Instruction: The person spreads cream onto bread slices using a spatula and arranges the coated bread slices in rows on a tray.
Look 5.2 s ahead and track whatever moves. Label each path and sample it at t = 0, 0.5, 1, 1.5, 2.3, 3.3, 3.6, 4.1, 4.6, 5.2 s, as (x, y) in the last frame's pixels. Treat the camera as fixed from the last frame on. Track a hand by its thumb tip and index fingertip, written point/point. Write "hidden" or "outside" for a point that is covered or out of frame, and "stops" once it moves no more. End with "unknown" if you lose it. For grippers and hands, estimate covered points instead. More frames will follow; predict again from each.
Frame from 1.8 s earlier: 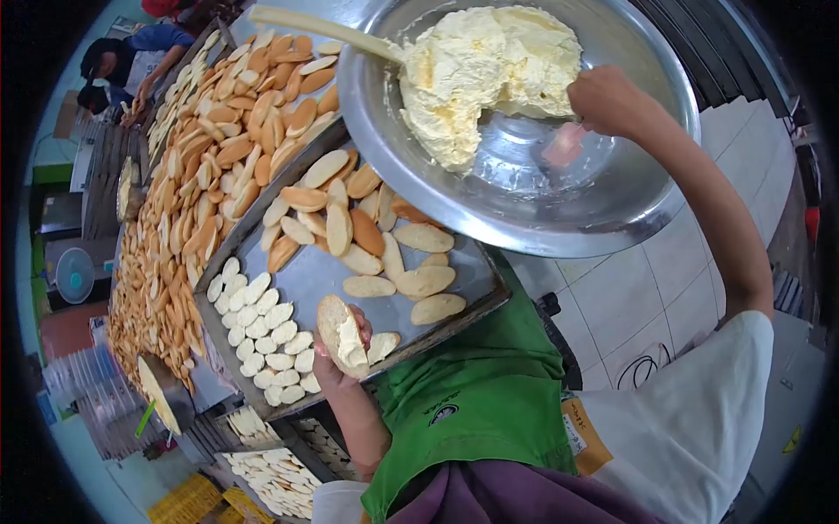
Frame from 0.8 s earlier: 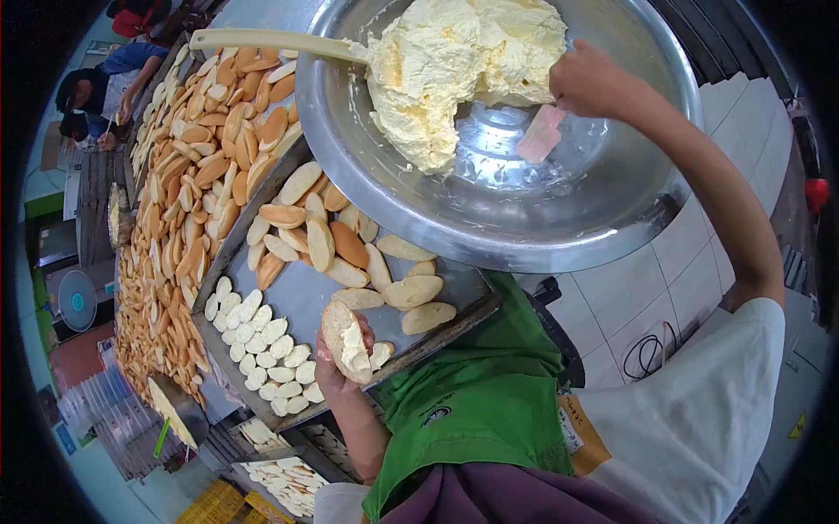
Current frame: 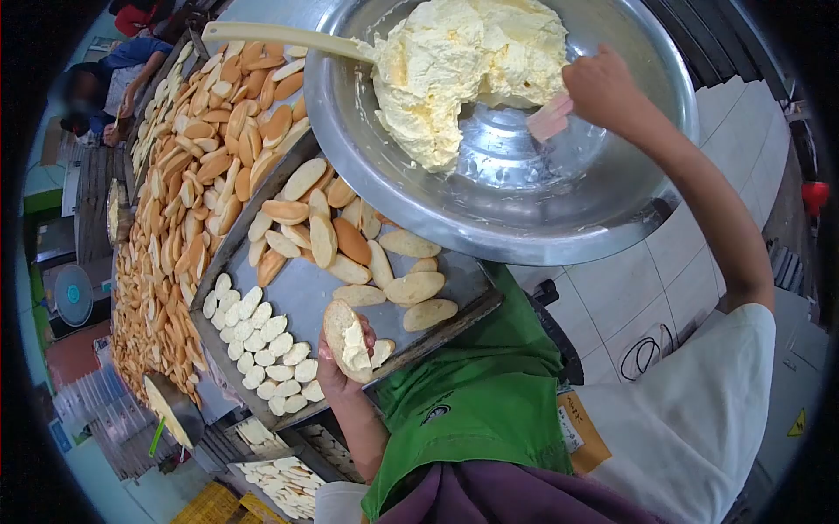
pink spatula: (551, 117) (550, 154) (521, 179) (479, 176) (445, 120) (498, 113) (420, 246) (340, 346) (348, 353) (335, 317)
oval bread slice: (347, 341) (351, 339) (357, 337) (360, 346) (364, 366) (348, 367) (326, 355) (293, 371) (289, 368) (345, 409)
left hand: (316, 353)/(350, 312) (315, 350)/(349, 310) (322, 348)/(357, 309) (325, 359)/(358, 312) (328, 381)/(360, 329) (318, 386)/(338, 336) (297, 378)/(312, 327) (278, 393)/(274, 351) (289, 391)/(275, 346) (327, 430)/(334, 369)
right hand: (574, 92)/(577, 89) (573, 111)/(575, 103) (546, 146)/(555, 135) (513, 159)/(519, 160) (481, 111)/(493, 134) (534, 111)/(550, 124) (488, 281)/(482, 277) (396, 344)/(370, 340) (400, 344)/(376, 343) (392, 323)/(373, 315)

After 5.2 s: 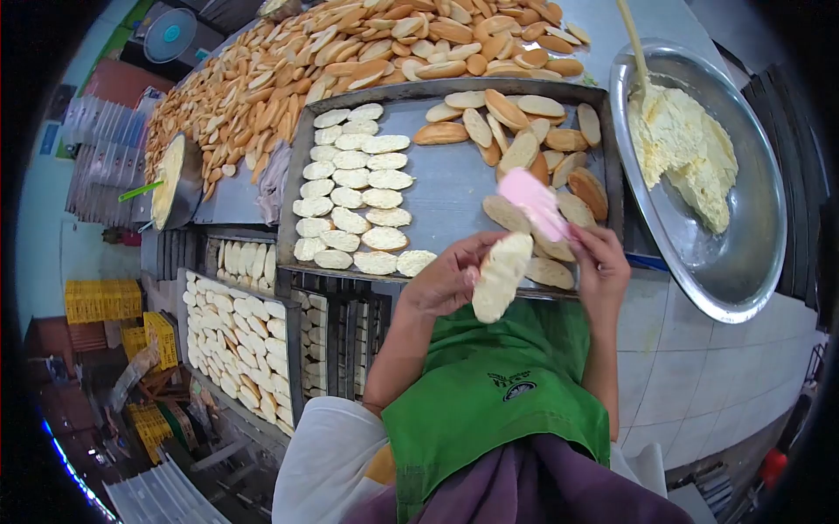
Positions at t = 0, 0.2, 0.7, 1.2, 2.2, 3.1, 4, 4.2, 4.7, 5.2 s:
pink spatula: (535, 204) (575, 204) (581, 221) (580, 218) (574, 228) (670, 196) (556, 219) (557, 221) (554, 227) (577, 188)
oval bread slice: (501, 276) (435, 206) (392, 140) (390, 134) (388, 126) hidden (388, 127) stops
oval bread slice: (465, 100) (465, 100) (465, 100) (465, 100) (465, 100) (431, 136) (542, 210) (516, 197) (511, 188) (526, 233)
left hand: (473, 282)/(512, 238) (416, 202)/(428, 183) (447, 111)/(446, 105) (409, 113)/(418, 101) (397, 110)/(400, 109) (423, 127)/(438, 121) (521, 210)/(529, 176) (496, 202)/(505, 165) (503, 202)/(492, 162) (506, 239)/(522, 189)
right hand: (576, 245)/(574, 226) (599, 250)/(600, 233) (601, 266)/(603, 246) (603, 261)/(604, 244) (598, 268)/(598, 252) (690, 204)/(691, 214) (592, 262)/(595, 243) (609, 255)/(608, 237) (600, 259)/(601, 242) (607, 240)/(615, 221)

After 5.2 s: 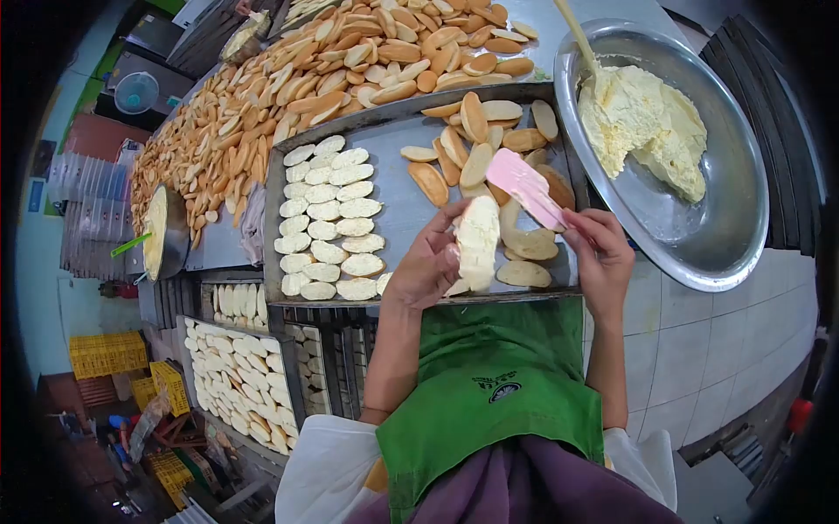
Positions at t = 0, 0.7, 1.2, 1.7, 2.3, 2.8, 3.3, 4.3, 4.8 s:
pink spatula: (527, 189) (535, 184) (537, 219) (539, 223) (546, 227) (557, 235) (665, 186) (537, 218) (511, 239)
oval bread slice: (477, 242) (467, 208) (381, 181) (348, 133) (350, 137) (360, 138) stops
oval bread slice: (418, 153) (418, 153) (418, 153) (418, 153) (418, 153) (418, 153) (418, 151) (484, 213) (457, 192)
left hand: (454, 253)/(473, 200) (468, 227)/(446, 182) (375, 193)/(357, 173) (346, 123)/(350, 127) (338, 134)/(338, 136) (344, 131)/(343, 130) (419, 162)/(419, 148) (465, 214)/(474, 185) (450, 211)/(441, 167)
right hand: (567, 234)/(571, 213) (582, 233)/(581, 210) (573, 258)/(568, 244) (573, 262)/(568, 247) (579, 265)/(574, 250) (586, 268)/(580, 253) (693, 194)/(693, 193) (583, 258)/(578, 242) (563, 266)/(560, 250)

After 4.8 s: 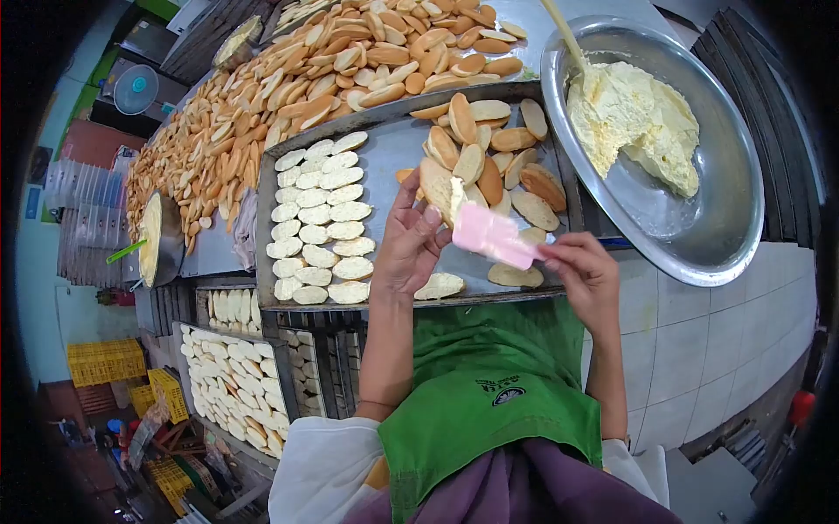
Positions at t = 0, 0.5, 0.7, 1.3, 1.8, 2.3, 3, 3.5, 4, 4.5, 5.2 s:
pink spatula: (498, 238) (509, 223) (513, 204) (511, 185) (528, 210) (521, 251) (619, 205) stops
oval bread slice: (442, 191) (486, 256) (489, 259) (481, 238) (464, 223) (422, 210) (357, 245) (384, 248) (375, 247) (376, 259) (380, 265)
left hand: (434, 210)/(425, 167) (472, 252)/(475, 210) (475, 264)/(481, 220) (470, 243)/(470, 208) (459, 232)/(450, 195) (417, 222)/(397, 188) (354, 252)/(333, 228) (383, 259)/(366, 241) (371, 258)/(353, 244) (369, 269)/(354, 255) (370, 276)/(357, 261)
right hand: (552, 264)/(548, 247) (561, 249)/(558, 234) (571, 238)/(566, 223) (558, 236)/(553, 218) (571, 248)/(565, 231) (576, 276)/(565, 263) (543, 368)/(550, 333) (714, 308)/(668, 306) (706, 287)/(663, 279) (700, 287)/(665, 280) (708, 297)/(680, 293)

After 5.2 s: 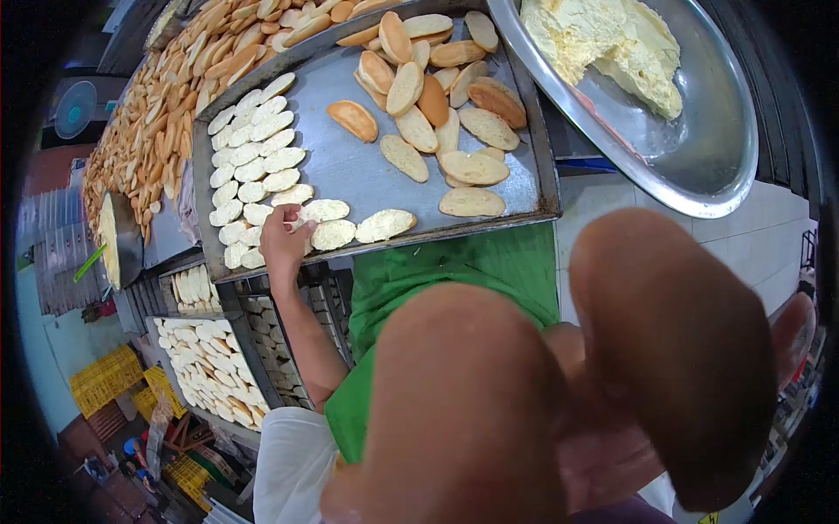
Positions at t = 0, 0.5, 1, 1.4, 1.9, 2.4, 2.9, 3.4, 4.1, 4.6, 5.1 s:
pink spatula: (593, 110) (593, 110) (596, 118) (621, 95) (617, 67) (475, 128) (432, 155) (434, 115) (513, 104) (516, 107) (526, 109)
oval bread slice: (405, 88) (405, 88) (406, 82) (373, 71) (366, 118) (388, 122) (318, 125) (393, 171) (318, 169) (357, 193) (359, 204)
left hand: (312, 225)/(296, 211) (320, 158)/(313, 152) (409, 97)/(386, 85) (368, 78)/(359, 81) (345, 101)/(352, 89) (363, 140)/(383, 97) (314, 147)/(314, 111) (384, 179)/(388, 130) (319, 159)/(329, 149) (362, 180)/(372, 170) (356, 166)/(362, 165)
right hand: (734, 240)/(702, 232) (593, 151)/(589, 153) (620, 125)/(625, 120) (661, 104)/(651, 102) (651, 89)/(641, 91) (541, 171)/(529, 147) (503, 178)/(493, 154) (495, 153)/(487, 130) (529, 167)/(521, 150) (533, 170)/(527, 153) (546, 173)/(538, 156)

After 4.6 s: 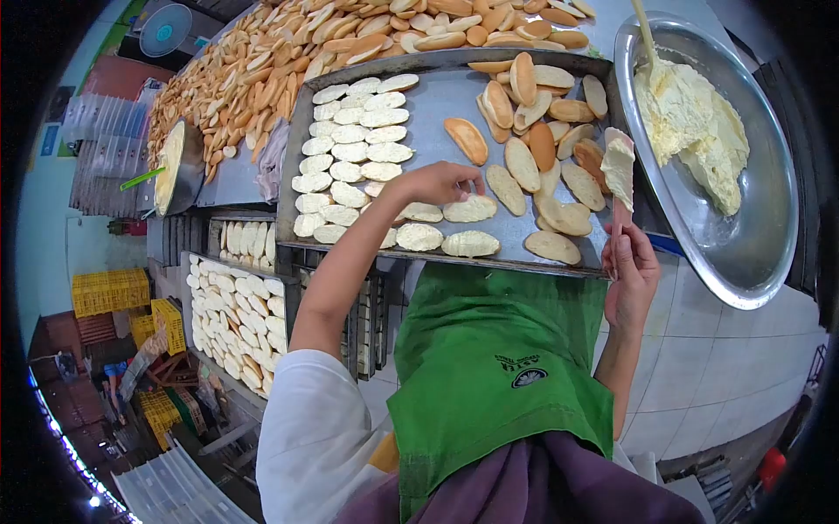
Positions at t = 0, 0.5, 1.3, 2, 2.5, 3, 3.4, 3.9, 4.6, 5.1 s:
pink spatula: (619, 178) (626, 182) (538, 181) (561, 208) (573, 184) (644, 196) (647, 205) (657, 208) (660, 215) (663, 221)
golden-crusted oval bread slice: (465, 140) (465, 140) (511, 178) (509, 169) (539, 231) (577, 233) (543, 216) (540, 225) (539, 246) (540, 248)
oval bread slice: (552, 246) (552, 246) (552, 246) (552, 246) (552, 246) (553, 243) (554, 240) (557, 224) stops
left hand: (466, 197)/(477, 192) (463, 183)/(467, 183) (492, 190)/(484, 142) (497, 189)/(485, 133) (519, 237)/(529, 185) (578, 238)/(568, 194) (538, 230)/(532, 181) (540, 239)/(533, 197) (525, 233)/(530, 225) (529, 234)/(533, 226)
right hand: (623, 235)/(620, 219) (631, 240)/(627, 224) (568, 230)/(568, 210) (605, 242)/(608, 224) (613, 228)/(618, 213) (653, 247)/(663, 233) (658, 257)/(667, 243) (665, 262)/(675, 249) unknown

